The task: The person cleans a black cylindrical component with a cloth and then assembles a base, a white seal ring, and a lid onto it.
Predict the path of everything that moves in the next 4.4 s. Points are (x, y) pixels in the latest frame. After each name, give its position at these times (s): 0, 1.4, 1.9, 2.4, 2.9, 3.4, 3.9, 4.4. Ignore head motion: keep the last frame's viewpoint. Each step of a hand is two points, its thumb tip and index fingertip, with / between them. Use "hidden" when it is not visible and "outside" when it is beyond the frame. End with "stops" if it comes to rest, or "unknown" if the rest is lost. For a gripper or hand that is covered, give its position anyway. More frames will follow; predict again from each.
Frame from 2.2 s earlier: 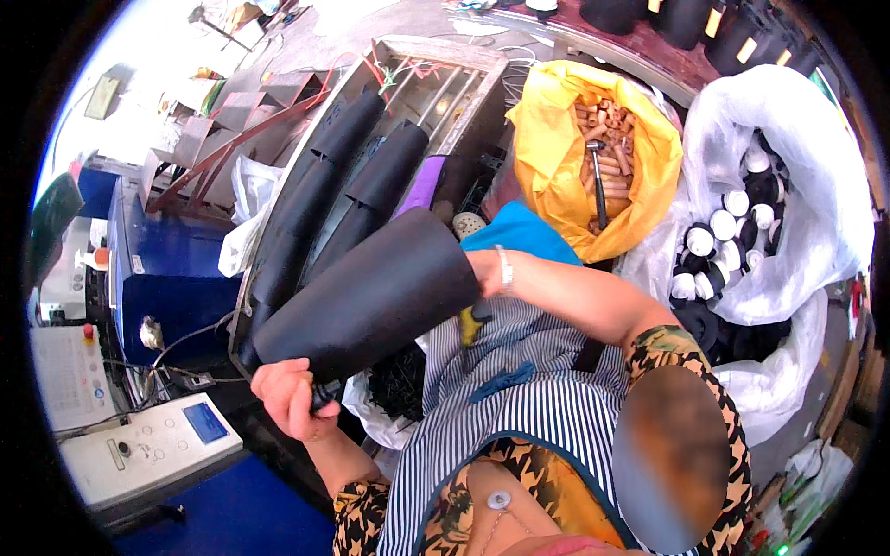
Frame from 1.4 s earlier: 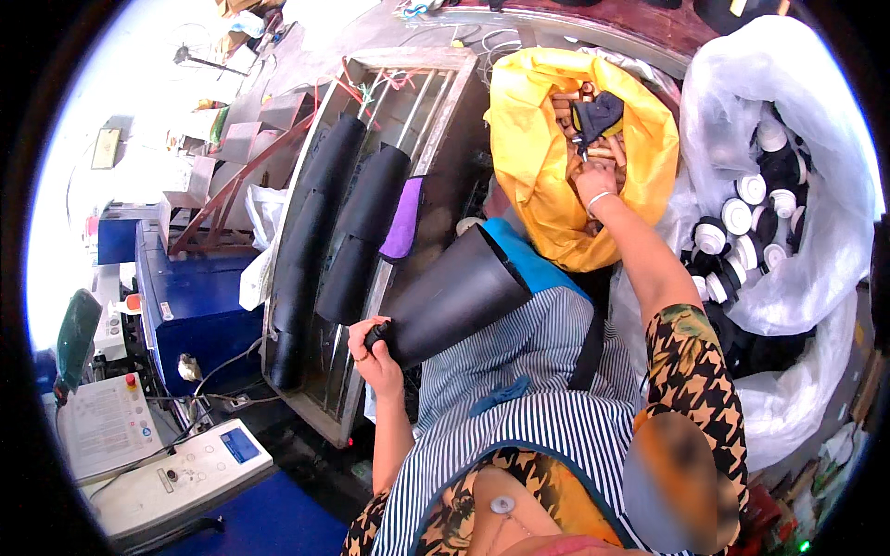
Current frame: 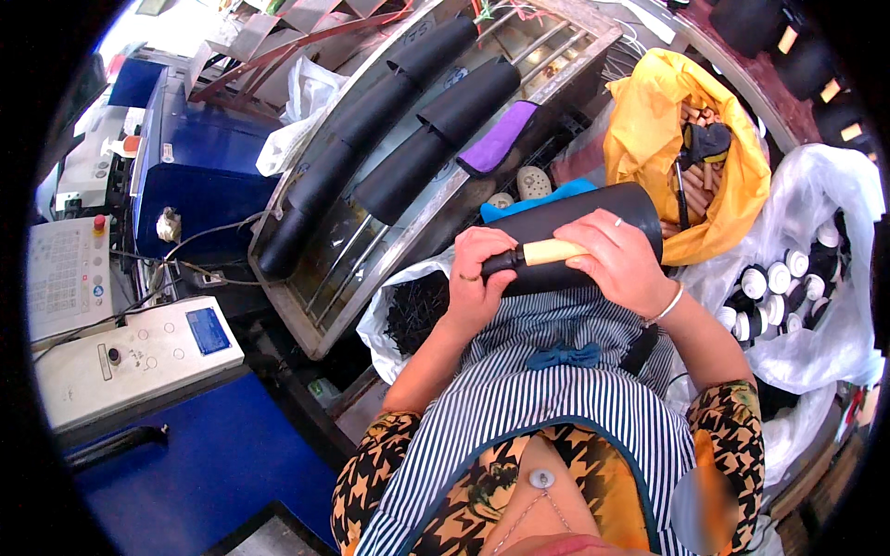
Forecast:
black cylindrical jug body: (573, 236) (572, 245) (481, 237) (539, 244) (584, 236) (602, 224) (540, 282) (598, 221)
wooden handle: (553, 250) (511, 239) (403, 226) (464, 224) (478, 191) (493, 192) (500, 200) (566, 284)
black round base: hidden hidden (616, 249) (644, 229) (671, 229) (682, 214) (641, 298) (676, 211)
left hand: (517, 266)/(504, 249) (491, 259)/(473, 232) (392, 254)/(380, 244) (440, 249)/(433, 235) (444, 211)/(453, 199) (461, 220)/(451, 194) (465, 186)/(472, 217) (543, 318)/(514, 277)
right hand: (572, 263)/(567, 234) (724, 339)/(734, 339) (616, 272)/(628, 241) (641, 252)/(645, 217) (689, 274)/(676, 214) (694, 249)/(686, 197) (633, 393)/(635, 362) (683, 206)/(651, 178)

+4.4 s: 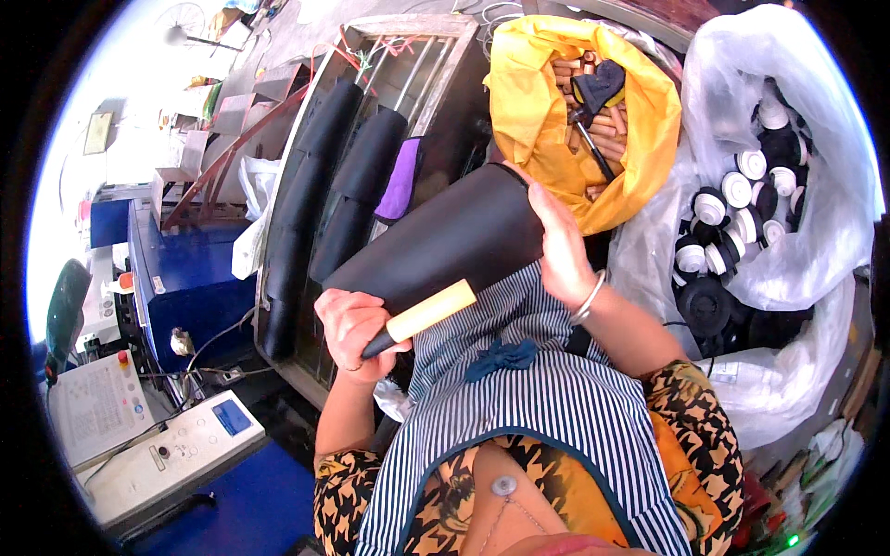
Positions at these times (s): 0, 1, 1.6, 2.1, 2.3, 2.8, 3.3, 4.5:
black cylindrical jug body: (442, 245) (418, 252) (407, 206) (398, 213) (398, 211) (403, 209) (369, 212) (387, 213)
wooden handle: (431, 310) (343, 238) (396, 266) (389, 278) (388, 277) (395, 275) (372, 281) (384, 280)
black lid with white seal: hidden hidden (663, 166) (453, 228) (444, 231) (463, 223) (435, 204) (453, 215)
left hand: (419, 345)/(381, 321) (337, 271)/(336, 259) (403, 253)/(429, 239) (403, 279)/(416, 270) (403, 278)/(415, 269) (415, 272)/(426, 265) (392, 271)/(402, 262) (402, 273)/(413, 269)
right hand: (540, 182)/(507, 168) (679, 183)/(690, 173) (668, 198)/(687, 169) (481, 263)/(463, 223) (482, 260)/(437, 235) (464, 266)/(467, 158) (471, 306)/(442, 223) (497, 221)/(435, 245)

